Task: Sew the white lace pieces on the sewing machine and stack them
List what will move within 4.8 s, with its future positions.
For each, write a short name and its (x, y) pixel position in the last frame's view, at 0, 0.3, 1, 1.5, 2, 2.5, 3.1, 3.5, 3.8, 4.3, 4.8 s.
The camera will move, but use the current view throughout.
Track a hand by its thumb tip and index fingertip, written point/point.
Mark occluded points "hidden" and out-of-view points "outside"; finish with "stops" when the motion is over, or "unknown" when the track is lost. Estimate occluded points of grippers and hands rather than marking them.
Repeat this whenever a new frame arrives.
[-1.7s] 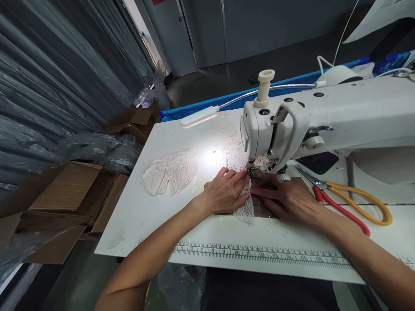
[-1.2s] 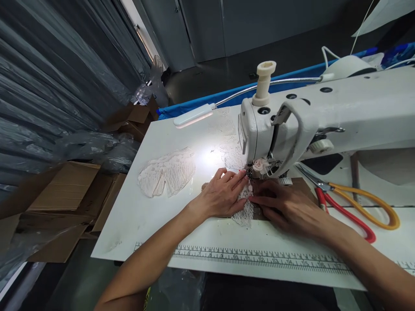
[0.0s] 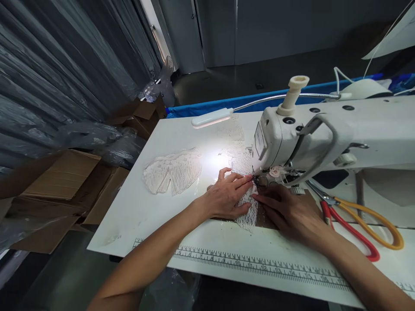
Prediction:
white lace piece: (246, 190) (247, 189) (247, 185) (247, 179) (244, 181) (247, 180) (246, 178) (246, 178) (246, 177) (247, 181) (246, 181)
left hand: (252, 204)/(255, 187) (252, 205)/(254, 186) (254, 204)/(254, 191) (255, 195)/(253, 183) (239, 176)/(242, 167) (250, 210)/(246, 209) (248, 197)/(255, 193) (249, 202)/(251, 201) (249, 207)/(251, 206) (252, 211)/(250, 211) (251, 211)/(250, 212)
right hand: (268, 207)/(253, 197) (267, 208)/(253, 197) (266, 206)/(254, 195) (266, 201)/(257, 187) (284, 213)/(269, 195) (287, 233)/(269, 217) (263, 207)/(257, 199) (265, 218)/(256, 211) (269, 226)/(254, 213) (274, 198)/(260, 188) (269, 203)/(256, 190)

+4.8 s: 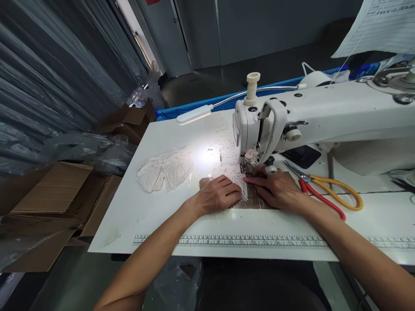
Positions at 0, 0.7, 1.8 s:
left hand: (240, 196)/(239, 198) (239, 208)/(235, 203) (239, 203)/(242, 187)

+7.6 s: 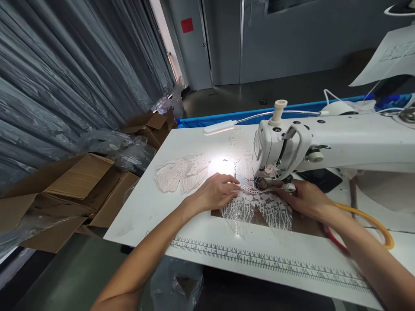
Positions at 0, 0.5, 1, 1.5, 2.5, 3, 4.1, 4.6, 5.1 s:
white lace piece: (255, 206) (257, 208) (242, 206) (244, 205) (244, 207) (244, 205) (243, 205) (243, 208) (246, 211)
left hand: (238, 195)/(242, 192) (251, 219)/(250, 196) (241, 208)/(238, 189) (241, 202)/(233, 184) (243, 205)/(235, 179) (241, 204)/(234, 182) (241, 204)/(234, 181) (239, 204)/(234, 182) (247, 207)/(247, 202)
right hand: (277, 189)/(278, 193) (266, 200)/(266, 198) (265, 202)/(256, 195) (263, 203)/(254, 188) (265, 213)/(252, 204) (261, 202)/(250, 189) (270, 222)/(252, 213) stops

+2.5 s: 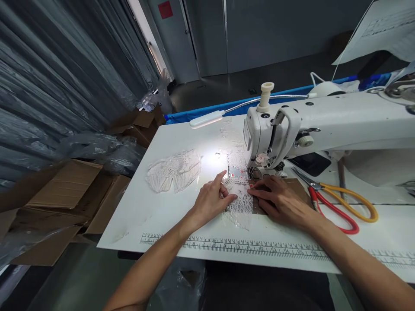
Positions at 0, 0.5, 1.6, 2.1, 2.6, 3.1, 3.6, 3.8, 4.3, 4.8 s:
left hand: (237, 197)/(228, 172) (236, 197)/(227, 175) (235, 197)/(228, 174) (234, 196)/(228, 175) (241, 199)/(241, 194) (233, 183)/(231, 186) (237, 183)/(236, 179) (247, 199)/(249, 190) (248, 188)/(249, 177) (247, 188)/(251, 178)
right hand: (260, 202)/(247, 195) (255, 192)/(244, 180) (265, 211)/(248, 204) (263, 209)/(248, 203) (263, 210)/(246, 202) (263, 210)/(247, 205) (263, 209)/(248, 204) (263, 209)/(246, 202) (263, 200)/(248, 193) (263, 200)/(248, 192)

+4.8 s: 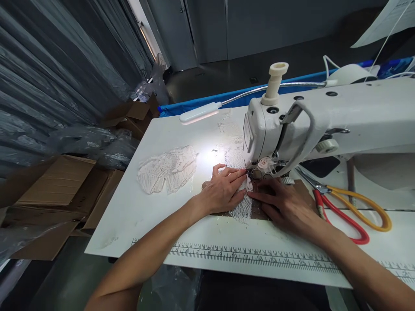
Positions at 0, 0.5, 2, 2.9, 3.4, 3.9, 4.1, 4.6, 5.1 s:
white lace piece: (241, 197) (239, 194) (241, 185) (240, 179) stops
left hand: (246, 191)/(250, 179) (245, 193)/(248, 182) (248, 187)/(249, 180) (239, 183)/(241, 171) (244, 206)/(241, 205) (245, 201)/(243, 201) (245, 198)/(243, 198) (247, 203)/(245, 203) (247, 203)/(246, 204)
right hand: (264, 203)/(247, 194) (262, 205)/(245, 195) (263, 201)/(249, 189) (279, 223)/(262, 200) unknown

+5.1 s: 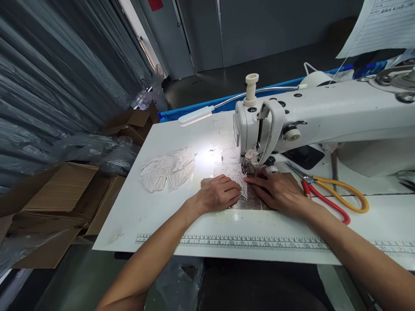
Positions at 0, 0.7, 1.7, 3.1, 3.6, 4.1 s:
white lace piece: (234, 171) (232, 165) (232, 165) (228, 154) stops
white lace piece: (168, 169) (168, 169) (168, 169) (168, 169) (169, 171) (215, 185)
left hand: (241, 195)/(241, 196) (238, 204)/(241, 196) (242, 199)/(244, 182) (247, 197)/(243, 163) (200, 171)/(193, 159) (213, 188)/(212, 182)
right hand: (255, 188)/(244, 180) (257, 187)/(245, 180) (255, 188)/(245, 180) (260, 185)/(253, 174) unknown

